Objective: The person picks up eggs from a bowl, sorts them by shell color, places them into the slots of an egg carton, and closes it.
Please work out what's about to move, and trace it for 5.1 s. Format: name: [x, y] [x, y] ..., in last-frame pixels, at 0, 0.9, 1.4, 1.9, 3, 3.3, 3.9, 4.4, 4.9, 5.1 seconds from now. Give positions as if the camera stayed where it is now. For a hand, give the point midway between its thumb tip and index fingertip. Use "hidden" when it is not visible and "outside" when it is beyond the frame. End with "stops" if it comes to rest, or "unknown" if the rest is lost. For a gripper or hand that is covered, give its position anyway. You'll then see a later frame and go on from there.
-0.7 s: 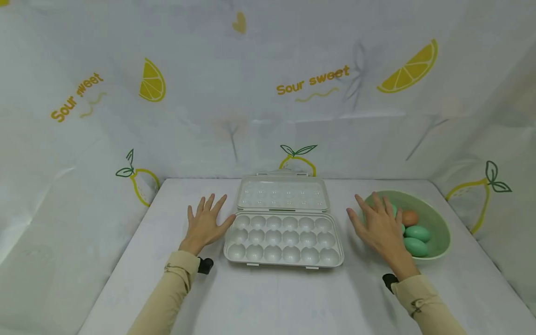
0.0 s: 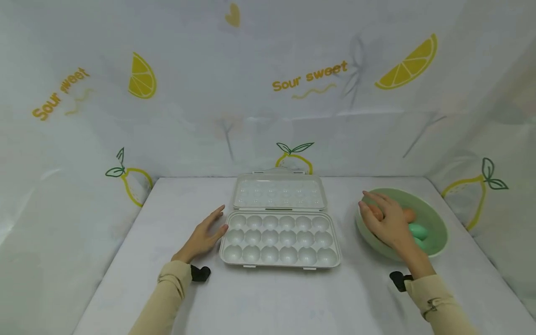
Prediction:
brown egg: hidden [372, 226] [372, 226] [372, 224] [364, 205] [336, 201] [275, 207] [241, 220] [237, 223] [238, 224]
right hand: [370, 199] [382, 218] [376, 224] [373, 224] [369, 204] [341, 197] [277, 205] [243, 218] [239, 221] [239, 222]

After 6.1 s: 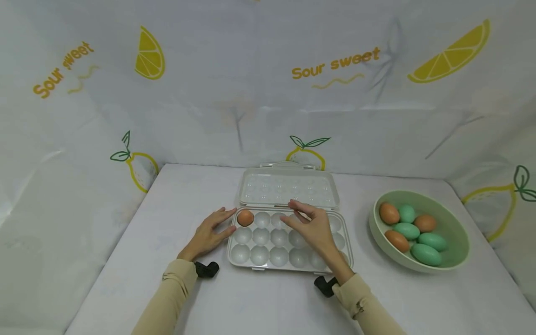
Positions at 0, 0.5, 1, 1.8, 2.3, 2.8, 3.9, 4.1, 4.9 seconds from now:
brown egg: [397, 241] [397, 241] [397, 241] [395, 239] [395, 239] [392, 232] [312, 205] [292, 206] [262, 216]
right hand: [292, 211] [359, 211] [396, 223] [401, 237] [401, 238] [400, 231] [318, 205] [298, 206] [266, 216]

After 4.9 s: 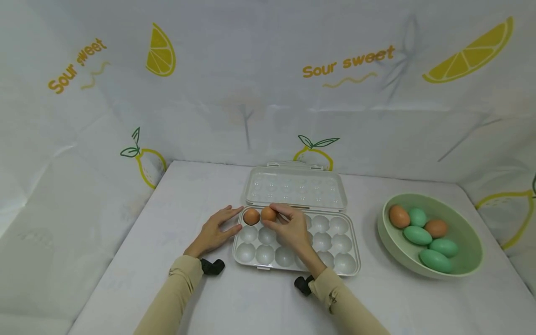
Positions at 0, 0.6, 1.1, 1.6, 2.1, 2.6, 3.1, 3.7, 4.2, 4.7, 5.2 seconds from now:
right hand: [272, 215] [272, 218] [272, 218] [273, 219] [278, 214] [315, 206] [379, 201] [411, 209] [410, 213] [405, 215] [399, 221]

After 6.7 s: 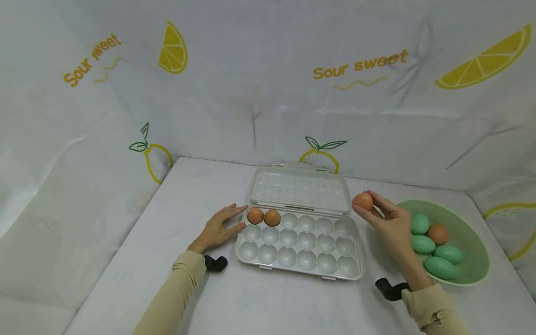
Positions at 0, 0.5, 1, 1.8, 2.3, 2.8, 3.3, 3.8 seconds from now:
brown egg: [363, 203] [311, 215] [288, 221] stops
right hand: [370, 200] [315, 213] [291, 220] [295, 219] [294, 219] [299, 217] [341, 204] [428, 205]

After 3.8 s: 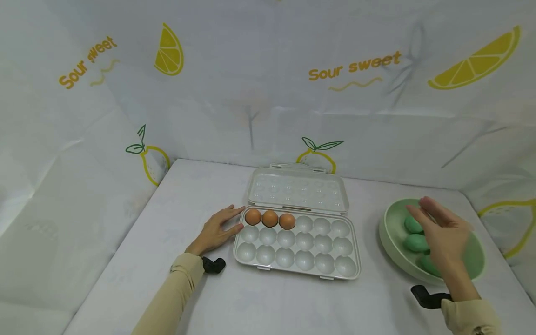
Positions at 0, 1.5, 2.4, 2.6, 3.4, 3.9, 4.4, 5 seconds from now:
brown egg: hidden [419, 227] [415, 215] [409, 211] [338, 207] [306, 220] stops
right hand: [424, 203] [429, 221] [426, 211] [417, 207] [345, 208] [311, 220] stops

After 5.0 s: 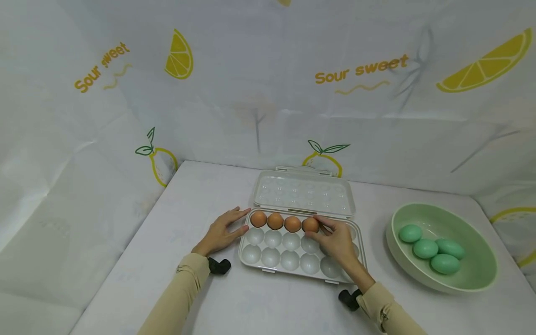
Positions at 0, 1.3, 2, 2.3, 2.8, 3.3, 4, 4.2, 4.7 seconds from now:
mint green egg: [410, 234] [410, 234] [410, 234] [410, 234] [408, 233] [406, 229] [405, 218] [404, 213] [360, 210]
right hand: [317, 225] [385, 211] [421, 220] [418, 225] [413, 231] [413, 230] [415, 217] [415, 213] [371, 209]

